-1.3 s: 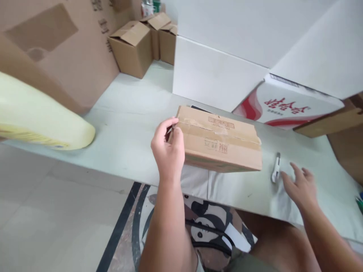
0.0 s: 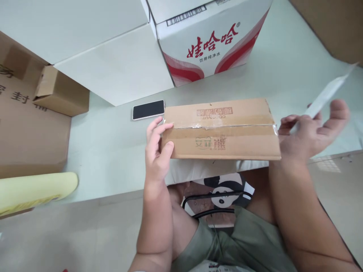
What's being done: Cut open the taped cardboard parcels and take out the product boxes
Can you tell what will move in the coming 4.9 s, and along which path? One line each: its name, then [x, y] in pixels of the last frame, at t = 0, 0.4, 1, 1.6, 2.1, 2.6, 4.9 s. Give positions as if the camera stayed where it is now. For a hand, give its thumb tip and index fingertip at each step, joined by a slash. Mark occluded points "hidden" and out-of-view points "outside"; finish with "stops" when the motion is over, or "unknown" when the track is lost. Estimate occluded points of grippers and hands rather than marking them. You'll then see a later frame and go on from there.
brown cardboard parcel with red and green print: [221, 131] [243, 150] [246, 147] [244, 145] stops
white utility knife: [323, 98] hidden hidden [307, 183] [314, 192] [324, 210] hidden
left hand: [171, 141]/[171, 128] [195, 157]/[187, 153] [200, 161]/[210, 153] [199, 157]/[213, 153] [197, 156]/[212, 152] [196, 156]/[210, 152] [190, 153]/[200, 144]

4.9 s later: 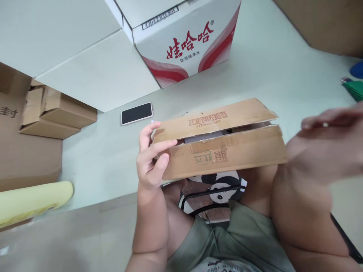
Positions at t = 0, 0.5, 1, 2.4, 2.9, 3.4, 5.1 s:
brown cardboard parcel with red and green print: [218, 141] [214, 140] [218, 140] hidden [210, 170] [208, 166] [222, 133]
left hand: [166, 154]/[177, 144] [155, 151]/[166, 148] [149, 157]/[155, 160] unknown

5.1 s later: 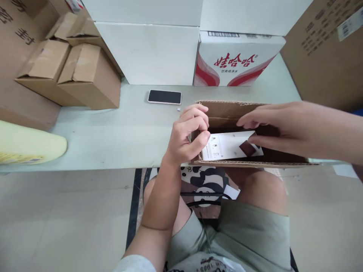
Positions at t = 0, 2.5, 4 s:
brown cardboard parcel with red and green print: [241, 134] [226, 145] [223, 149]
white Super Meal product box: [233, 146] [245, 32] [280, 85]
left hand: [209, 131]/[201, 140] [231, 26]/[224, 51] [205, 118]/[190, 93]
right hand: [251, 140]/[238, 130] [266, 30]/[252, 33] [281, 92]/[290, 93]

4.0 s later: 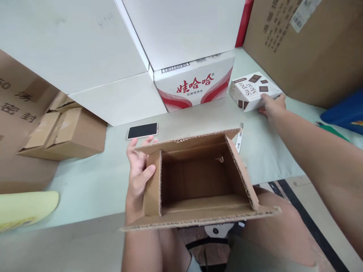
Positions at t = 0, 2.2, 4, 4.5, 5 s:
brown cardboard parcel with red and green print: [199, 181] [297, 80] [247, 67] stops
white Super Meal product box: [254, 91] [233, 80] hidden hidden hidden
left hand: [153, 164]/[135, 141] [102, 175]/[125, 164] [84, 180]/[118, 175] [44, 210]/[75, 202] [37, 219]/[62, 215]
right hand: [260, 96]/[272, 93] [282, 103]/outside [216, 103]/[216, 100] [136, 138]/[137, 134] [73, 171]/[66, 164]

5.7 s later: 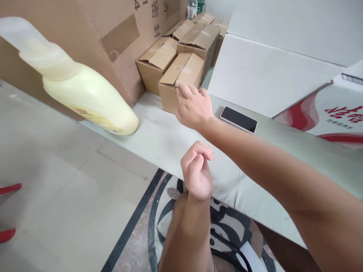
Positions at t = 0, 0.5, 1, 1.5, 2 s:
small plain brown cardboard parcel: [180, 81] [184, 84] [186, 84] [206, 113] [277, 175]
left hand: [199, 151]/[209, 166] [208, 154]/[218, 168] [189, 151]/[200, 165] [185, 152]/[194, 162] [266, 162]/[264, 154]
right hand: [182, 105]/[175, 95] [200, 109]/[192, 104] [191, 90]/[190, 90] [237, 123]/[235, 125] unknown

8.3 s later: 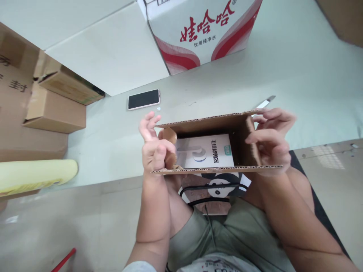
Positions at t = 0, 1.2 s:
white wireless mouse product box: [205, 152] [214, 146]
left hand: [158, 148]/[170, 157] [203, 152]/[208, 136]
right hand: [285, 147]/[244, 145] [267, 148]/[248, 147]

